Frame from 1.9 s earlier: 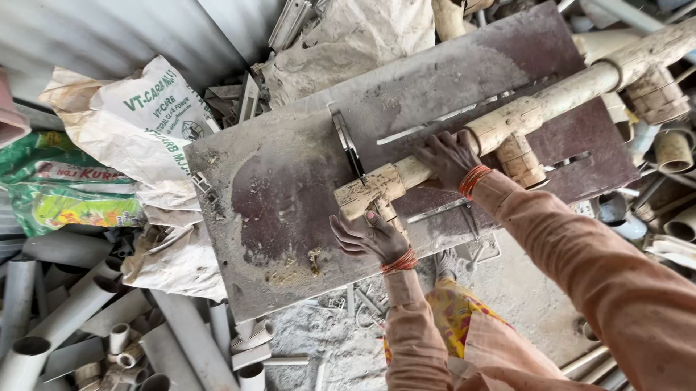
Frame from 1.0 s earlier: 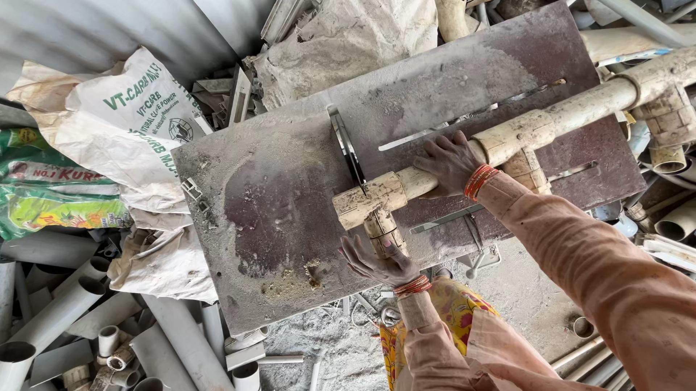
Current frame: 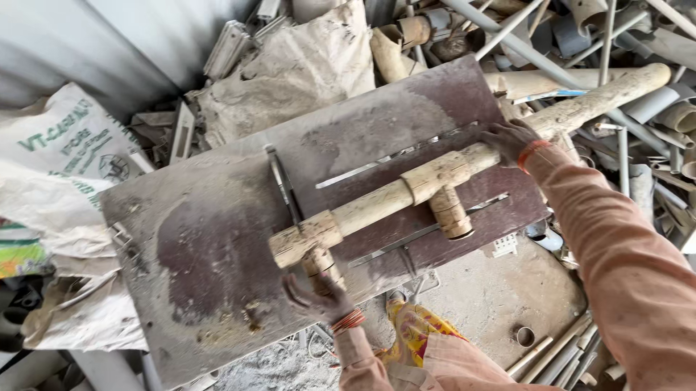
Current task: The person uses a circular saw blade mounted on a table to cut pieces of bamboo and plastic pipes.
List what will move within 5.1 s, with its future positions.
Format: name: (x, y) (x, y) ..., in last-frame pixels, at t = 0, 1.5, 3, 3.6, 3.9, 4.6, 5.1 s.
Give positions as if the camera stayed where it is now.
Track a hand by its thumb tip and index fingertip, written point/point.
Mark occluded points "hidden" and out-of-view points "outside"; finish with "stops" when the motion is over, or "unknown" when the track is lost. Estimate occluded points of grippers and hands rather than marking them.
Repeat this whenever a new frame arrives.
long cream plastic pipe with tee fittings: (451, 169) (463, 177) (453, 178) (454, 174) (449, 174) (447, 163) (443, 151)
left hand: (318, 271)/(289, 277) (312, 272)/(286, 266) (312, 266)/(284, 257) (261, 241)/(229, 235) (256, 224)/(236, 210) (267, 216)/(269, 212) (268, 211)/(259, 197)
right hand: (497, 166)/(476, 134) (510, 176)/(495, 150) (349, 233)/(360, 195) (348, 235)/(358, 197) (346, 229)/(356, 189) (343, 208)/(359, 183) (344, 195)/(357, 176)

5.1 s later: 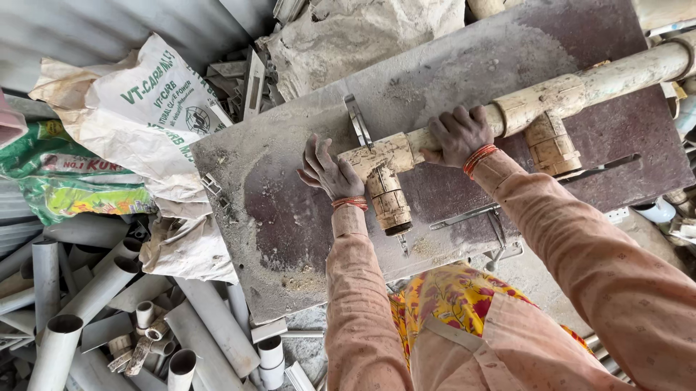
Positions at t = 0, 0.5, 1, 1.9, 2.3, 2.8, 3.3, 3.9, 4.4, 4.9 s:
long cream plastic pipe with tee fittings: (558, 98) (555, 89) (551, 89) (556, 86) (555, 85) (552, 92) (562, 111) (630, 178) (648, 218) (663, 253)
left hand: (340, 156)/(330, 140) (341, 163)/(335, 144) (341, 158)/(338, 142) (337, 134)/(327, 114) (338, 129)/(327, 106) (345, 158)/(338, 137) (350, 200)/(338, 173) (411, 326)/(401, 292) (458, 368)/(440, 337) (460, 366)/(446, 342)
right hand: (420, 145)/(438, 125) (420, 144)/(438, 119) (420, 142)/(437, 117) (418, 126)/(436, 110) (419, 120)/(436, 103) (421, 162)/(422, 121) (437, 182)/(426, 145) (500, 223)/(532, 203) (539, 275)/(552, 274) (527, 313)/(525, 304)

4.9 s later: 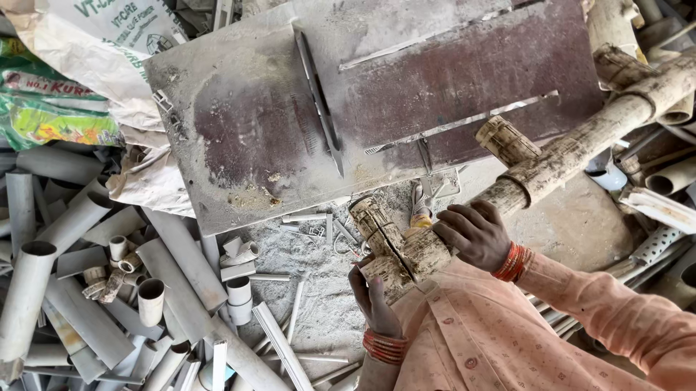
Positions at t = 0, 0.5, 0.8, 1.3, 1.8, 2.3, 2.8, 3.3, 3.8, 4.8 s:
long cream plastic pipe with tee fittings: (555, 168) (558, 167) (560, 170) (532, 160) (522, 145) (517, 148) (514, 145) (511, 145) stops
left hand: (374, 275)/(368, 258) (366, 269)/(367, 256) (368, 270)/(368, 256) (331, 218)/(335, 210) (324, 204)/(325, 210) (320, 205)/(324, 211) (315, 202)/(316, 201) (312, 196)/(302, 186) (314, 199)/(300, 178) (315, 193)/(312, 175)
right hand: (440, 232)/(435, 219) (548, 151)/(555, 125) (641, 126)/(640, 135) (596, 120)/(593, 118) (583, 105)/(583, 109) (576, 107)/(578, 116) (580, 106)/(575, 115) (575, 112)/(585, 129) (577, 108)/(584, 123) (575, 109)/(586, 121)

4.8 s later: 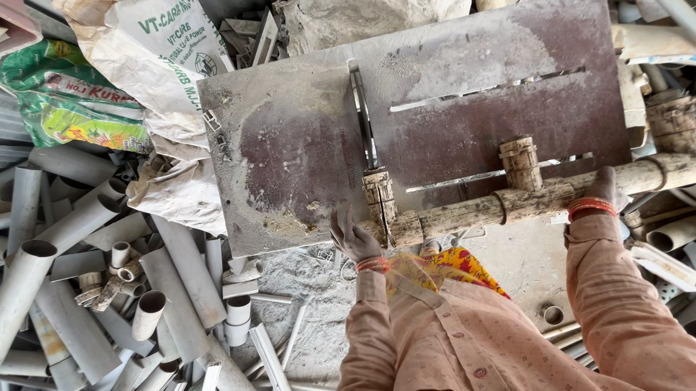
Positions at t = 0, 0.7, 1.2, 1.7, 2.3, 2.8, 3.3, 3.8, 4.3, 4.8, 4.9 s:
long cream plastic pipe with tee fittings: (547, 198) (546, 195) (544, 194) (543, 188) (543, 190) (543, 188) stops
left hand: (349, 224)/(349, 206) (343, 222)/(343, 202) (343, 219)/(345, 200) (343, 219)/(345, 200) (342, 217)/(344, 197) (343, 217)/(344, 196) (342, 215)/(343, 194) stops
right hand: (608, 174)/(614, 186) (607, 171)/(616, 189) (604, 172)/(612, 192) (603, 164)/(612, 185) (602, 166)/(613, 186) (602, 165)/(612, 182) (606, 164)/(615, 184) (601, 160)/(618, 184) (600, 163)/(621, 189) (600, 162)/(627, 189) (600, 163)/(628, 190)

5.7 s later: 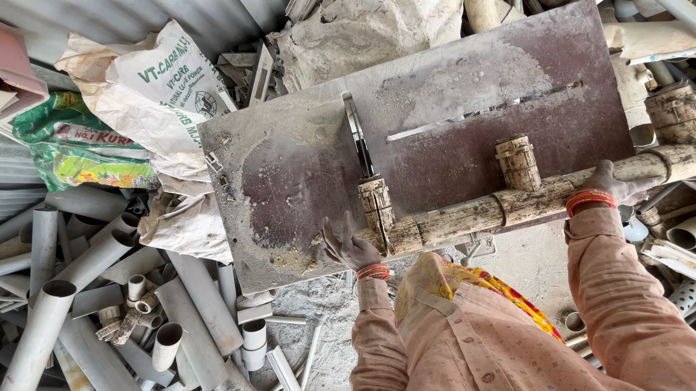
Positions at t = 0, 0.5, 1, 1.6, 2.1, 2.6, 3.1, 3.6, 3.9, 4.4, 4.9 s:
long cream plastic pipe with tee fittings: (546, 197) (545, 197) (544, 195) (544, 193) (543, 191) (547, 191) (546, 195) (536, 189) stops
left hand: (345, 232)/(346, 212) (346, 231)/(346, 210) (344, 229)/(345, 209) (344, 228)/(345, 208) (344, 227)/(346, 207) (343, 229)/(344, 208) (340, 224)/(342, 203) (340, 225)/(340, 202) (340, 226)/(338, 202) (342, 229)/(342, 207) (339, 224)/(332, 197)
right hand: (604, 167)/(663, 180) (603, 168)/(633, 153) (602, 163)/(611, 154) (601, 161)/(607, 154) (597, 164)/(621, 150) (602, 164)/(666, 159) (512, 182)/(537, 174) (426, 207)/(427, 203) stops

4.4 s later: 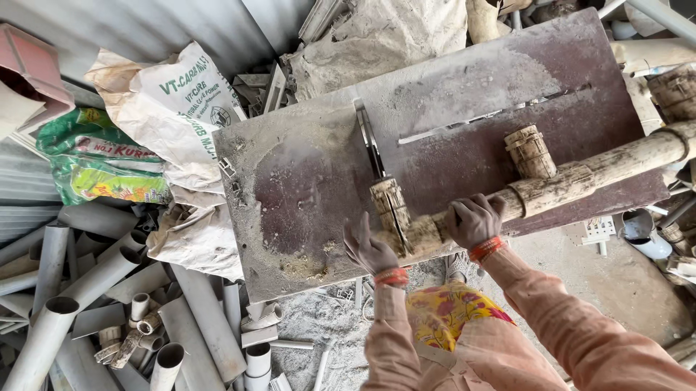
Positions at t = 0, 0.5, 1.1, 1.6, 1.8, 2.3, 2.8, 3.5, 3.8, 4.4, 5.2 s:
left hand: (360, 230)/(362, 208) (358, 225)/(352, 197) (358, 225)/(356, 198) (358, 224)/(355, 197) (358, 224)/(355, 197) (359, 223)/(356, 195) (358, 222)/(358, 197) (357, 220)/(352, 193) (356, 218)/(352, 191) (355, 218)/(350, 191) (357, 228)/(358, 202)

